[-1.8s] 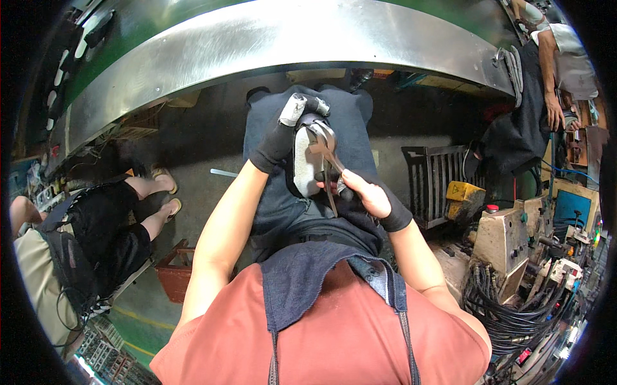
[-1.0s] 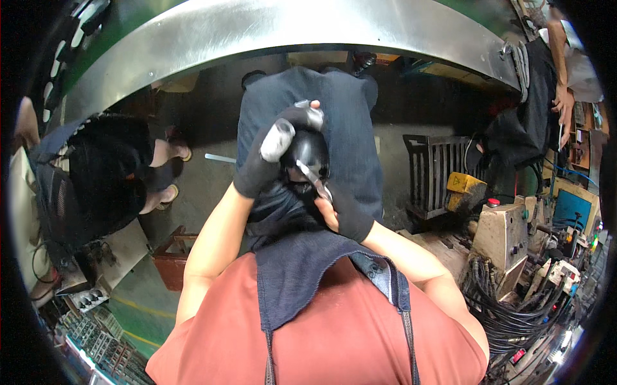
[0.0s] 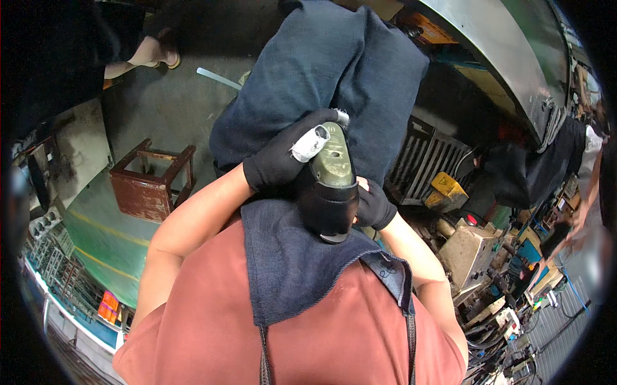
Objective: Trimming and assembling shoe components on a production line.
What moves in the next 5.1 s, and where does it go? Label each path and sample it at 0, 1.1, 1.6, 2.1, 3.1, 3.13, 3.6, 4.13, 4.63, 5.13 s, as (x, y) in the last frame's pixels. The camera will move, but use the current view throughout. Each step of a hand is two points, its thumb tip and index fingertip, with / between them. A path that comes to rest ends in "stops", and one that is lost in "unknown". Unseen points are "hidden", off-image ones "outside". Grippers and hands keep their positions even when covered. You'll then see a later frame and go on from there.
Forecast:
metal lasting pliers: hidden (388, 94) (359, 95) (386, 111) (339, 147) (338, 153) (304, 167) (296, 196) (367, 171) (382, 151)
black shoe with white insole: (330, 183) (340, 97) (337, 95) (328, 94) (336, 100) (336, 100) (339, 96) (340, 99) (304, 127) (352, 103)
left hand: (323, 133)/(340, 117) (328, 113)/(311, 76) (326, 111)/(313, 74) (323, 77)/(313, 38) (300, 111)/(318, 120) (301, 113)/(318, 122) (329, 142)/(316, 110) (324, 160)/(315, 109) (275, 141)/(271, 72) (324, 141)/(316, 106)
right hand: (338, 217)/(346, 199) (393, 108)/(386, 121) (367, 108)/(387, 104) (394, 126)/(414, 129) (350, 164)/(369, 163) (351, 167)/(364, 172) (340, 200)/(344, 181) (322, 209)/(340, 189) (381, 196)/(390, 193) (388, 172)/(389, 182)

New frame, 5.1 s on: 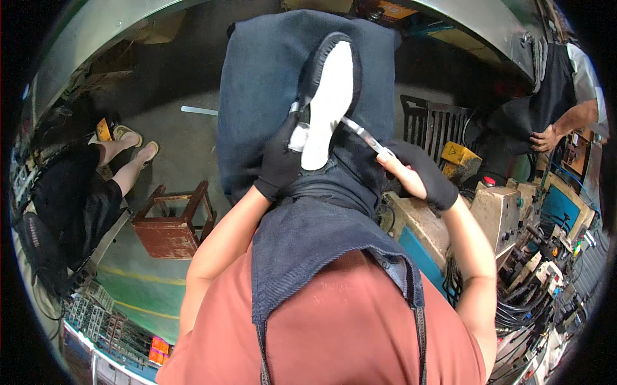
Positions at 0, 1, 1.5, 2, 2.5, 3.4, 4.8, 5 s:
metal lasting pliers: (366, 138) (323, 168) (330, 129) (326, 118) (337, 111) (280, 191) (275, 129) (365, 96)
black shoe with white insole: (328, 101) (314, 83) (315, 97) (319, 96) (322, 96) (325, 91) (322, 84) (322, 93)
left hand: (312, 144)/(297, 114) (312, 101)/(281, 74) (293, 106)/(293, 97) (287, 93)/(306, 99) (297, 98)/(299, 87) (341, 119)/(306, 65) (333, 131)/(316, 97) (337, 130)/(291, 77)
right hand: (377, 156)/(383, 165) (341, 174)/(353, 163) (348, 156)/(353, 154) (349, 138)/(362, 134) (350, 126)/(369, 120) (323, 191)/(337, 167) (322, 144)/(345, 130) (366, 114)/(369, 128)

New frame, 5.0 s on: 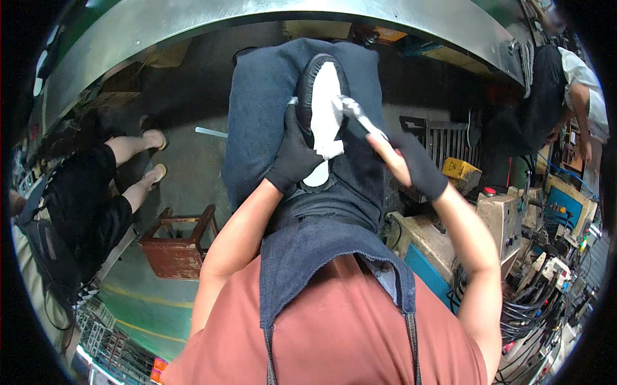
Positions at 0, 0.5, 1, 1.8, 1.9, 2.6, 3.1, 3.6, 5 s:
metal lasting pliers: (362, 117) (348, 122) (338, 94) (342, 91) (348, 91) (363, 80) (328, 112) hidden (357, 192)
black shoe with white insole: (322, 117) outside outside outside outside outside outside hidden hidden
black shoe with white insole: hidden hidden outside outside outside (312, 113) (309, 115) (293, 161) (302, 166)
left hand: (337, 151)/(293, 103) outside outside outside outside (314, 87)/(317, 61) (296, 33)/(323, 60) (313, 173)/(290, 103) (312, 161)/(292, 113)
right hand: (363, 134)/(367, 147) (349, 128)/(337, 147) (346, 96)/(332, 124) (349, 89)/(334, 112) (353, 90)/(338, 115) (361, 103)/(345, 111) (344, 122)/(319, 142) (315, 210)/(321, 199) (348, 211)/(354, 186)

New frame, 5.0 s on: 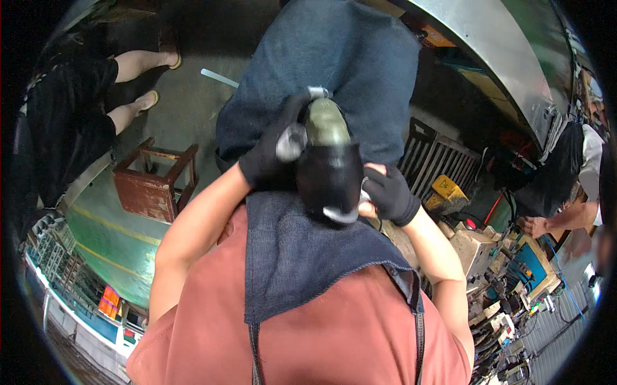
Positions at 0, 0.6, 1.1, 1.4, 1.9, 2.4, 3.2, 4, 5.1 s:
metal lasting pliers: (363, 195) (381, 73) (355, 96) (360, 98) (361, 119) (339, 161) (333, 145) (317, 192) (374, 117)
black shoe with white insole: (329, 164) (340, 97) (343, 93) (342, 91) (342, 90) (342, 89) (347, 93) (351, 98) (367, 85)
left hand: (334, 153)/(326, 90) (326, 95)/(319, 64) (333, 125)/(319, 72) (336, 86)/(326, 54) (325, 127)/(307, 83) (322, 135)/(318, 115) (335, 160)/(323, 115) (323, 160)/(306, 108) (341, 134)/(325, 82)
right hand: (347, 211)/(362, 188) (397, 83)/(376, 106) (362, 110)/(381, 114) (373, 110)/(389, 124) (361, 137)/(368, 137) (355, 184)/(364, 178) (334, 176)/(359, 168) (332, 203)/(353, 185) (381, 131)/(400, 124)

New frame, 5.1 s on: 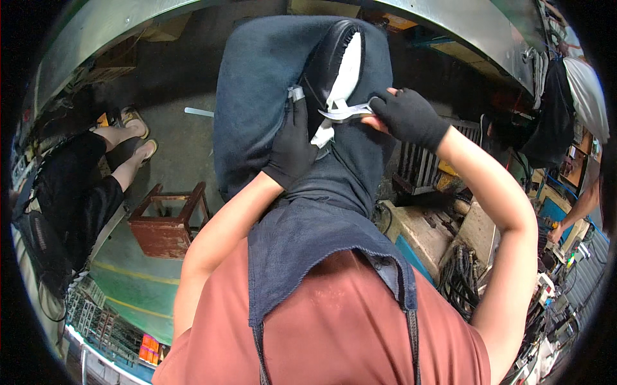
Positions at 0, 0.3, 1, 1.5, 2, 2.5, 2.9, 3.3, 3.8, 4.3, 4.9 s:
metal lasting pliers: (349, 113) (338, 103) (352, 109) (354, 107) (337, 115) (376, 121) (369, 121) (377, 117) (349, 120) (355, 83) (356, 75)
black shoe with white insole: (334, 85) (316, 79) (318, 87) (324, 88) (323, 91) (315, 98) outside stops
left hand: (325, 138)/(295, 93) (312, 95)/(278, 68) (290, 79)/(307, 98) (323, 92)/(298, 66) (341, 129)/(304, 65) (329, 134)/(284, 71) outside (312, 93)/(317, 75) (289, 59)/(289, 48) unknown
right hand: (359, 123)/(376, 111) (358, 113)/(371, 105) (366, 126)/(376, 134) (370, 125)/(380, 117) (340, 140)/(368, 128) (379, 134)/(369, 148) (368, 133)/(357, 130) (375, 129)/(363, 126) (349, 128)/(343, 146) (355, 87)/(347, 104) (356, 77)/(346, 93)

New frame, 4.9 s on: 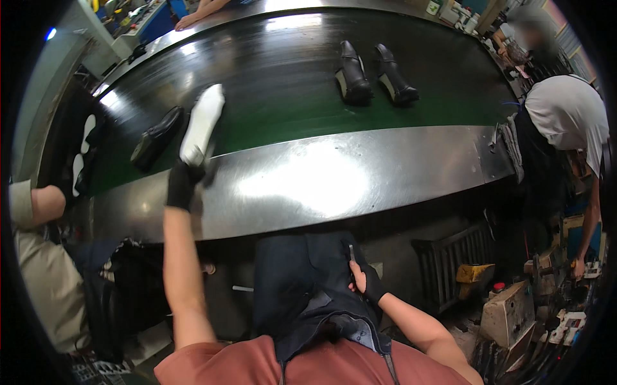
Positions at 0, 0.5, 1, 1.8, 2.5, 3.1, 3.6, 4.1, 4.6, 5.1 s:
metal lasting pliers: (352, 257) (369, 297) (335, 316) (355, 359) (348, 367) (349, 361) (371, 254) (351, 214) stops
black shoe with white insole: (202, 125) (307, 322) (321, 315) (317, 354) (315, 352) (318, 350) (310, 340) (314, 343) (316, 350) (313, 350)
left hand: (199, 164)/(195, 151) (314, 305)/(310, 288) (306, 273)/(333, 274) (339, 363)/(318, 338) (337, 359)/(302, 327) (335, 362)/(315, 328) (321, 341)/(312, 319) (335, 355)/(300, 323) (318, 353)/(306, 340) (317, 354)/(305, 343)
right hand: (351, 261)/(349, 271) (373, 300)/(363, 311) (339, 310)/(331, 321) (354, 366)/(354, 353) (358, 366)/(368, 353) (349, 360)/(347, 346) (381, 260)/(390, 259) (321, 304)/(313, 274) (322, 359)/(306, 327) (322, 365)/(302, 320)

